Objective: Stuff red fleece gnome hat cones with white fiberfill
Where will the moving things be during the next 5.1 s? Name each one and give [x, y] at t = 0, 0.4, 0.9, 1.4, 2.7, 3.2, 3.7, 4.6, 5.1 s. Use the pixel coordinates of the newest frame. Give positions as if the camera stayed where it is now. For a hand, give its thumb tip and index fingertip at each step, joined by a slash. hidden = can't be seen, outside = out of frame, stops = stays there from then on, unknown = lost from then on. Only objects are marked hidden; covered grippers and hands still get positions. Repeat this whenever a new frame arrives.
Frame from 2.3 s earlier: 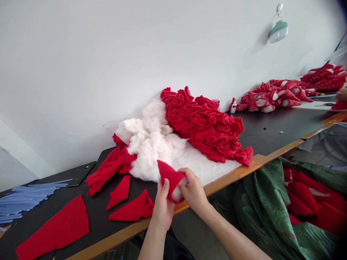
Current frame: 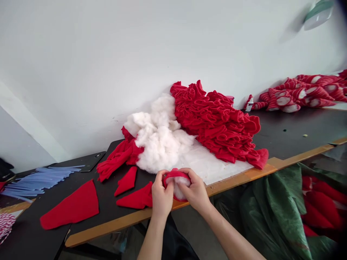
stuffed red fleece cone: [176, 181] [176, 180] [180, 175] [164, 180] [168, 191] [169, 195] [165, 189] [174, 188] [173, 184]
left hand: [171, 182]/[169, 175] [168, 185]/[168, 178] [167, 179]/[165, 175] [165, 176]/[161, 169] [171, 188]/[172, 177] [166, 189]/[160, 175] [157, 181]/[153, 172] [169, 181]/[169, 172] [166, 178]/[165, 170]
right hand: [183, 182]/[179, 172] [188, 181]/[182, 175] [189, 176]/[187, 171] [174, 193]/[173, 180] [183, 201]/[173, 185] [176, 202]/[167, 192] [176, 195]/[171, 183] [180, 200]/[171, 188] [179, 189]/[174, 182]

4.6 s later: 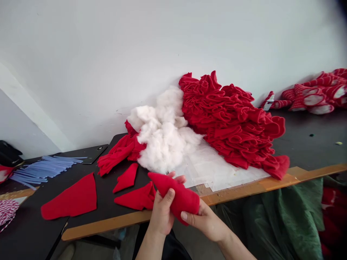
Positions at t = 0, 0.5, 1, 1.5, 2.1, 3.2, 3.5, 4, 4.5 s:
stuffed red fleece cone: [176, 195] [175, 190] [174, 187] [172, 184] [174, 190] [164, 189] [171, 190] [165, 189] [155, 192]
left hand: [171, 187]/[171, 174] [168, 181]/[167, 172] [158, 173]/[161, 171] [159, 172]/[161, 170] [168, 182]/[165, 172] [162, 180]/[164, 176] [173, 185]/[172, 179] [171, 185]/[171, 182] [161, 187]/[160, 183]
right hand: [183, 211]/[173, 195] [182, 197]/[177, 187] [183, 186]/[177, 180] [183, 183]/[176, 178] [183, 191]/[180, 188] [192, 195]/[182, 187] [183, 196]/[172, 187] [184, 198]/[175, 191] [174, 204]/[171, 190]

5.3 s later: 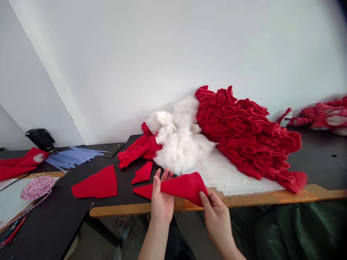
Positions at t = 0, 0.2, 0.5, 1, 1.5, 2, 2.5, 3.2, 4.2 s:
stuffed red fleece cone: [183, 186] [177, 187] [185, 190] [197, 178] [197, 184] [198, 186] [195, 180] [198, 189] [193, 185]
left hand: [159, 177]/[162, 172] [172, 181]/[170, 175] [179, 180]/[180, 177] [193, 188]/[187, 177] [190, 186]/[190, 181] [190, 183]/[191, 180] [191, 189]/[187, 182] [190, 190]/[188, 186] [192, 178]/[186, 174]
right hand: [199, 192]/[195, 187] [194, 200]/[189, 192] [195, 186]/[194, 176] [205, 185]/[202, 177] [207, 192]/[204, 185] [205, 189]/[200, 181] [201, 192]/[202, 179] [206, 191]/[204, 190] [211, 192]/[210, 182]

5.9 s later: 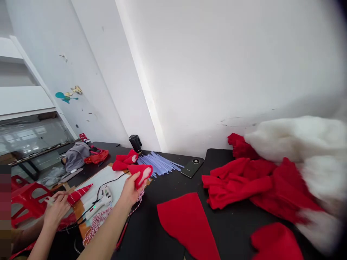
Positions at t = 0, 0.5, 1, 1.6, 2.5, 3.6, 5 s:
stuffed red fleece cone: [140, 173] [131, 157] stops
red fleece cone: [277, 243] [277, 243] [277, 243] outside outside stops
left hand: [142, 171]/[139, 171] [138, 155]/[136, 156] [213, 195]/[208, 184] outside unknown

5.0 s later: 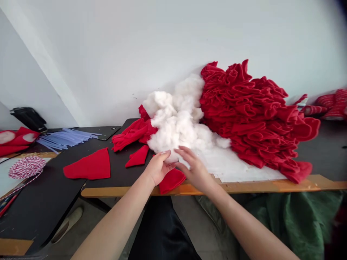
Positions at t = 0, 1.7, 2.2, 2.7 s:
red fleece cone: [171, 180] [166, 193] [170, 200] [173, 203]
left hand: [171, 152]/[171, 152] [155, 172]/[151, 162] [155, 171]/[154, 162] [158, 172]/[156, 164]
right hand: [185, 158]/[180, 149] [154, 187]/[143, 177] [130, 188]/[119, 189] [142, 190]/[134, 205]

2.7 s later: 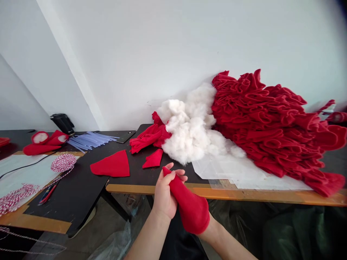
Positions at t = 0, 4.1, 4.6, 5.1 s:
red fleece cone: [189, 204] [174, 185] [178, 181] [191, 193]
left hand: [176, 172]/[172, 165] [155, 157]/[159, 156] [167, 160]/[166, 156] [183, 169]/[180, 163]
right hand: [164, 185]/[155, 199] [231, 231]/[221, 214] [193, 187]/[187, 176] [203, 200]/[193, 187]

